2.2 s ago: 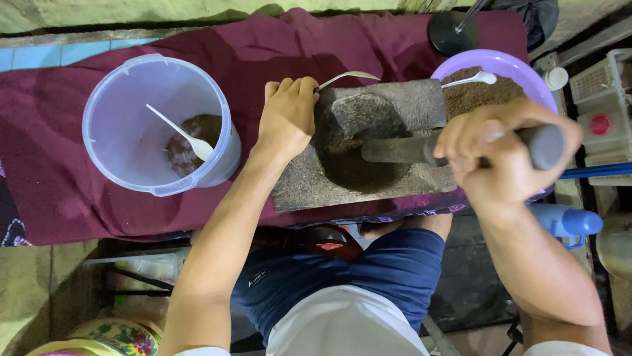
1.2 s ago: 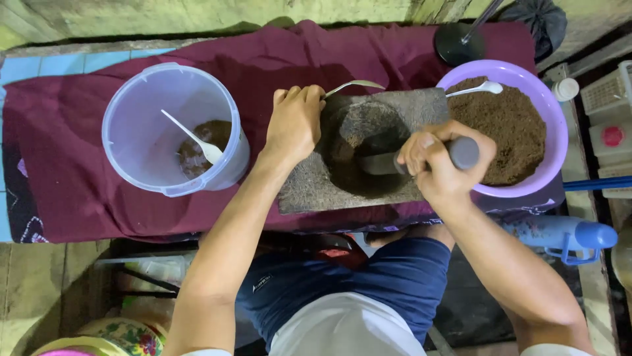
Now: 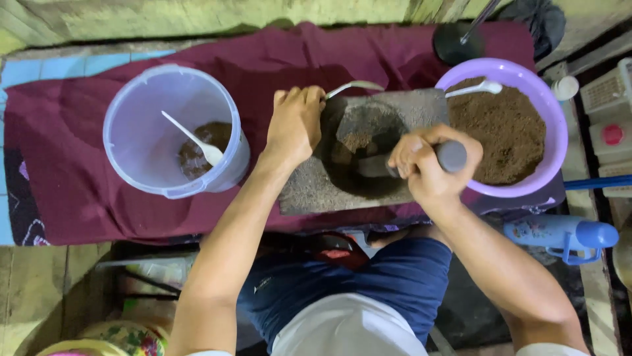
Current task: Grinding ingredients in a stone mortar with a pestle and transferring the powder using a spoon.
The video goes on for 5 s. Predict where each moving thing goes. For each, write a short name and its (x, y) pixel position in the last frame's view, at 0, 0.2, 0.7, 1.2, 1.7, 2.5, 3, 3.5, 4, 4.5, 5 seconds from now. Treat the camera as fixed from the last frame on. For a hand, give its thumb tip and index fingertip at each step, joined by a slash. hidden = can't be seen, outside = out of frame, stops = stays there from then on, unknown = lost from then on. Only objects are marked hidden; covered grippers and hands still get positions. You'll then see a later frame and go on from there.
dark grey pestle: (397, 164) (417, 167) (401, 165) (392, 163) (386, 158) (394, 154) (382, 157) (399, 150) (430, 148) (442, 157) (405, 161)
right hand: (404, 137)/(412, 164) (467, 147)/(464, 174) (424, 139)/(425, 166) (407, 135)/(410, 164) (395, 132)/(405, 158) (411, 122)/(414, 155) (393, 132)/(397, 160) (420, 116)/(426, 145) (479, 125)/(481, 123) (506, 130)/(506, 158) (427, 126)/(426, 151)

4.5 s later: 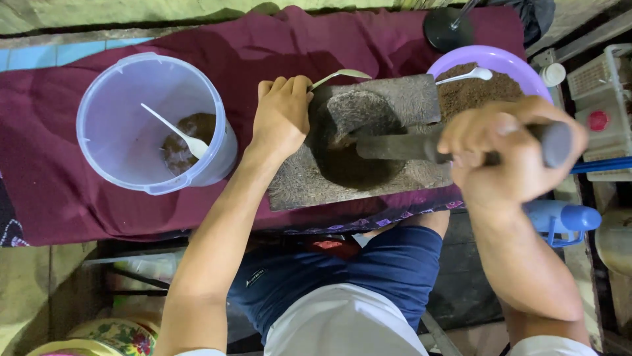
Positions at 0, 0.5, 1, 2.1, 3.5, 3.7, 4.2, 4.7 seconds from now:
dark grey pestle: (434, 147) (397, 152) (387, 155) (377, 140) (402, 144) (438, 146) (422, 151) (399, 152)
right hand: (500, 119)/(500, 147) (419, 115)/(418, 141) (407, 121)/(406, 148) (388, 108)/(397, 132) (435, 106)/(437, 134) (507, 117)/(501, 143) (448, 121)/(447, 152) (426, 115)/(434, 138)

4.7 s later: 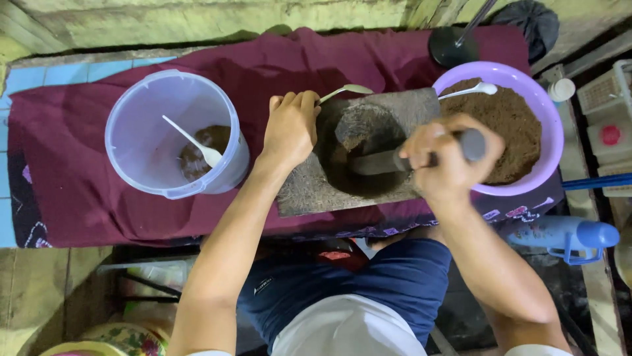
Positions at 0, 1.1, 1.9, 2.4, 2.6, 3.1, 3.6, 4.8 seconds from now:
dark grey pestle: (401, 159) (386, 148) (411, 146) (389, 150) (407, 151) (420, 158) (402, 172) (414, 169)
metal spoon: (331, 94) (330, 94) (332, 96) (330, 96) (330, 96) (332, 103) (333, 114) (331, 104)
left hand: (318, 108)/(315, 103) (313, 107)/(314, 108) (318, 109)/(317, 105) (318, 110)/(316, 105) (312, 110)/(314, 109) (313, 116)/(317, 117) (320, 129)/(319, 123) (313, 118)/(316, 114)
right hand: (426, 124)/(433, 146) (406, 121)/(406, 143) (450, 112)/(451, 139) (406, 118)/(413, 145) (471, 132)/(462, 155) (468, 145)/(466, 171) (426, 159)/(426, 184) (449, 150)/(448, 166)

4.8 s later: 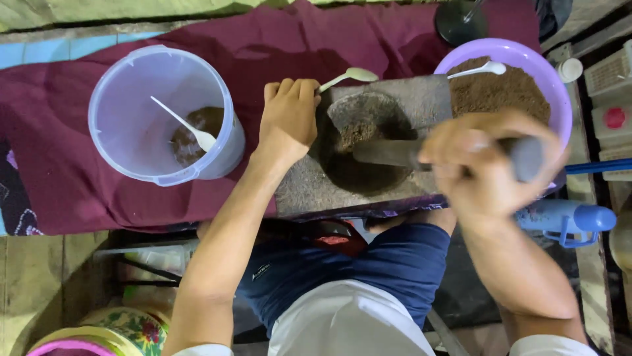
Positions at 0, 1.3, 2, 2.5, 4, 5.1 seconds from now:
dark grey pestle: (425, 155) (392, 134) (388, 114) (339, 137) (275, 149) (273, 150)
metal spoon: (332, 83) (329, 57) (391, 55) (439, 40) (408, 128) (399, 125)
left hand: (312, 98)/(316, 94) (312, 81)/(315, 77) (348, 125)/(341, 89) (358, 108)/(357, 97) (188, 143)/(207, 135) (188, 144)/(206, 139)
right hand: (464, 134)/(462, 151) (404, 99)/(406, 132) (359, 108)/(398, 34) (433, 60)/(420, 43) (394, 122)/(404, 125) (381, 119)/(391, 127)

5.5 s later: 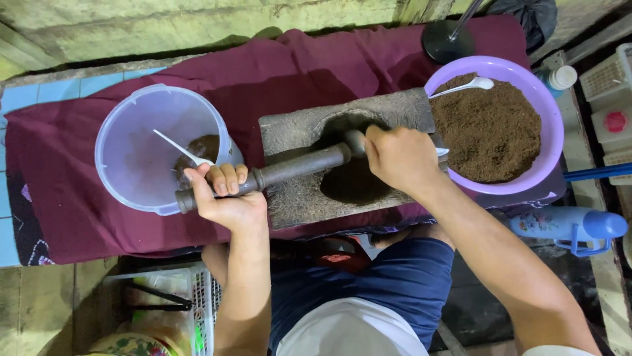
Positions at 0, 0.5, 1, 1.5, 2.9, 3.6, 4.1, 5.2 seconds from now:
left hand: (187, 176)/(204, 170) (189, 175)/(204, 169) (190, 176)/(200, 173) (205, 192)/(200, 187) (193, 188)/(196, 196) (192, 188)/(196, 196) (190, 188)/(195, 194) (202, 191)/(192, 192)
right hand: (371, 140)/(379, 151) (379, 139)/(389, 147) (375, 138)/(383, 148) (376, 135)/(386, 145) (373, 144)/(384, 152) (359, 145)/(370, 155) (373, 127)/(382, 140) (376, 121)/(382, 138)

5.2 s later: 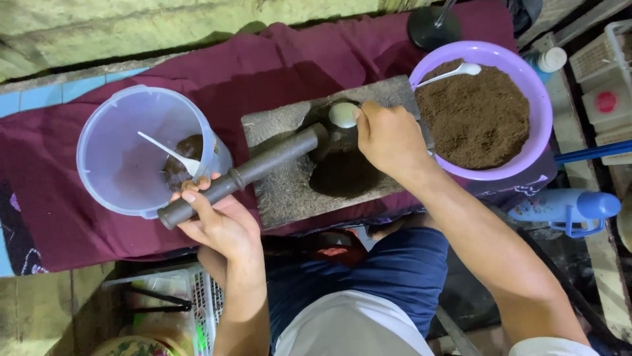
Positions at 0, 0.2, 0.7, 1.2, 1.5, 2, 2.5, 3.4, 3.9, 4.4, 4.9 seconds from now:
dark grey pestle: (247, 173) (248, 172) (248, 173) (247, 175) (247, 176) (247, 177) (248, 177) (259, 184) (268, 182) (266, 176) (256, 187)
metal spoon: (375, 129) (374, 142) (377, 136) (364, 151) (366, 142) (367, 125) (356, 141) (385, 129) (385, 127) (396, 135) (381, 136)
left hand: (187, 193)/(177, 194) (188, 191)/(178, 194) (189, 195)/(178, 196) (191, 196)/(181, 199) (191, 196)/(180, 199) (184, 201)/(180, 201) (187, 201)/(183, 203) (183, 207)/(191, 206) (203, 209)/(202, 208) (164, 205)/(191, 202) (144, 216)/(168, 224)
right hand: (361, 112)/(368, 129) (356, 132)/(363, 144) (354, 126)/(367, 138) (351, 144)/(360, 151) (352, 134)/(362, 142) (345, 121)/(359, 133) (342, 136)/(355, 148) (366, 117)/(379, 132) (364, 117)/(375, 129) (379, 123)/(391, 135) (363, 125)/(376, 140)

